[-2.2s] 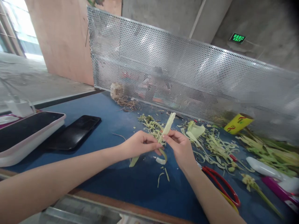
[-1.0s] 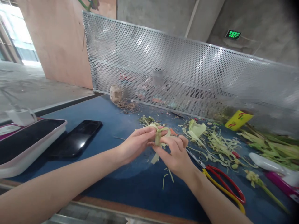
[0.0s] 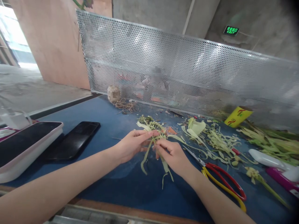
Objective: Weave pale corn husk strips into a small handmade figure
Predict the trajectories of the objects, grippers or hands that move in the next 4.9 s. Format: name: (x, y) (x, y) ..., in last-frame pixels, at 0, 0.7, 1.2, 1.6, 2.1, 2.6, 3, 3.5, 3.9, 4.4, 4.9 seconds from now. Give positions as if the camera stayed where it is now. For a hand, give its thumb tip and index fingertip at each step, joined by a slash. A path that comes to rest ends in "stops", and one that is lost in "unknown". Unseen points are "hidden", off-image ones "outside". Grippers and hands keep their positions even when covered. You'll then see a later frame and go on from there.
woven pale corn husk strips: (155, 138) (159, 139) (160, 139) (159, 140) (156, 135) (154, 131) (155, 135) (159, 140) (156, 143) (157, 144) (157, 136)
left hand: (156, 133)/(160, 135) (158, 146)/(162, 146) (160, 146)/(161, 143) (161, 145)/(161, 150) (157, 133)/(161, 133) (151, 130)/(157, 129) (155, 132)/(157, 134) (161, 145)/(161, 141) (162, 147)/(158, 150) (162, 143)/(159, 151) (157, 133)/(162, 139)
right hand: (158, 146)/(158, 156) (162, 136)/(169, 149) (163, 135)/(167, 148) (163, 137)/(161, 149) (160, 140)/(157, 141) (160, 143)/(153, 138) (156, 148)/(153, 149) (168, 139)/(162, 132) (165, 144)/(163, 150) (167, 145)/(167, 152) (170, 145)/(168, 142)

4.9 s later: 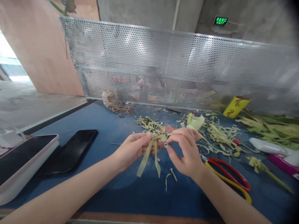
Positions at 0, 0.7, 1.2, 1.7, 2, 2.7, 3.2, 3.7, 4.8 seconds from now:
woven pale corn husk strips: (155, 138) (157, 141) (157, 142) (158, 141) (155, 140) (155, 138) (157, 141) (155, 139) (158, 148)
left hand: (155, 135)/(161, 140) (160, 148)/(162, 143) (158, 145)/(158, 146) (158, 146)/(154, 151) (157, 137)/(158, 142) (157, 139)/(155, 139) (158, 144)/(156, 140) (156, 141)/(150, 142) (161, 153)/(155, 156)
right hand: (169, 145)/(167, 143) (160, 147)/(161, 153) (161, 149)/(162, 156) (162, 150)/(163, 157) (163, 146)/(165, 150) (160, 147)/(157, 147) (161, 140)/(162, 141) (163, 146)/(161, 129) (160, 149)/(162, 142)

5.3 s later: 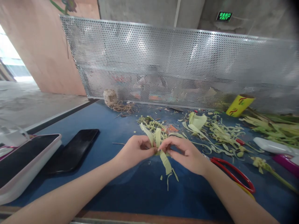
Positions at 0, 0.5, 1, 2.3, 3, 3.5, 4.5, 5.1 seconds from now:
woven pale corn husk strips: (158, 149) (156, 150) (161, 152) (158, 157) (158, 158) (159, 157) (156, 158) (156, 157)
left hand: (159, 150)/(153, 155) (162, 158)/(153, 160) (163, 147)/(158, 163) (162, 152)/(161, 160) (163, 150)/(159, 162) (164, 151)/(160, 162) (161, 152)/(160, 160) (161, 147)/(161, 157)
right hand: (169, 149)/(161, 152) (157, 151)/(162, 151) (160, 152)/(156, 144) (165, 156)/(160, 159) (165, 160)/(159, 160) (164, 160)/(167, 167) (161, 159)/(158, 162) (160, 157)/(159, 159)

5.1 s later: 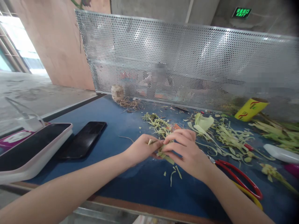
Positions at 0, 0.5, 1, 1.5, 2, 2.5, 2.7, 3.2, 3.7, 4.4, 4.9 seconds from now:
woven pale corn husk strips: (162, 152) (162, 149) (164, 146) (156, 130) (159, 132) (162, 133) (162, 131) (161, 129) (160, 129) (168, 137) (169, 148)
left hand: (166, 143)/(166, 152) (165, 141)/(164, 153) (164, 141)/(160, 154) (158, 125)/(162, 128) (158, 128)/(162, 128) (166, 137)/(161, 141) (164, 135)/(159, 142) (159, 127)/(163, 131) (160, 128)/(161, 129) (167, 141)/(166, 136) (172, 148)/(171, 152)
right hand: (166, 152)/(164, 155) (165, 153)/(168, 153) (169, 150)/(166, 153) (161, 155)/(162, 158) (159, 141)/(155, 150) (161, 142)/(161, 155) (162, 140)/(156, 150) (165, 141)/(162, 151) (162, 146)/(160, 157) (182, 130)/(179, 136) (170, 141)/(171, 143)

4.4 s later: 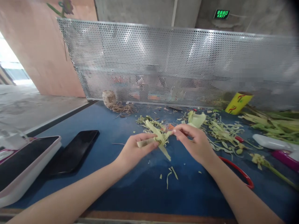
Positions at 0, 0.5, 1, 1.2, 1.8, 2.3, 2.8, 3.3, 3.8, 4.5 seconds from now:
woven pale corn husk strips: (161, 140) (162, 151) (163, 150) (159, 145) (160, 141) (159, 144) (159, 139) (161, 138) (159, 145) (155, 145)
left hand: (160, 144)/(159, 139) (165, 151)/(165, 155) (166, 149)/(167, 154) (163, 148)/(158, 146) (159, 141)/(164, 146) (158, 140)/(154, 137) (153, 137)/(155, 134) (147, 130)/(149, 127) (158, 149)/(157, 145) (160, 149)/(156, 150)
right hand: (173, 132)/(171, 137) (163, 144)/(164, 145) (163, 137)/(159, 138) (163, 148)/(160, 144) (168, 149)/(163, 143) (155, 150)/(155, 151) (158, 143)/(154, 137) (161, 140)/(161, 141) (157, 149)/(160, 144) (164, 144)/(163, 140)

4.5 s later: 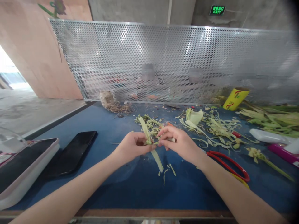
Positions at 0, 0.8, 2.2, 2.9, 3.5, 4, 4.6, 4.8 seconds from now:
woven pale corn husk strips: (152, 144) (160, 158) (155, 140) (153, 140) (153, 140) (152, 140) (155, 140) (155, 139)
left hand: (157, 147)/(154, 148) (166, 154)/(161, 165) (155, 147)/(159, 145) (157, 144)/(155, 150) (150, 131)/(153, 135) (157, 145)/(155, 142) (157, 149)/(159, 143) (158, 151)/(160, 141)
right hand: (161, 142)/(160, 138) (158, 134)/(158, 134) (162, 141)/(164, 147) (160, 143)/(164, 150) (161, 143)/(166, 151) (161, 143)/(162, 150) (162, 143)/(161, 146) (157, 145)/(157, 138)

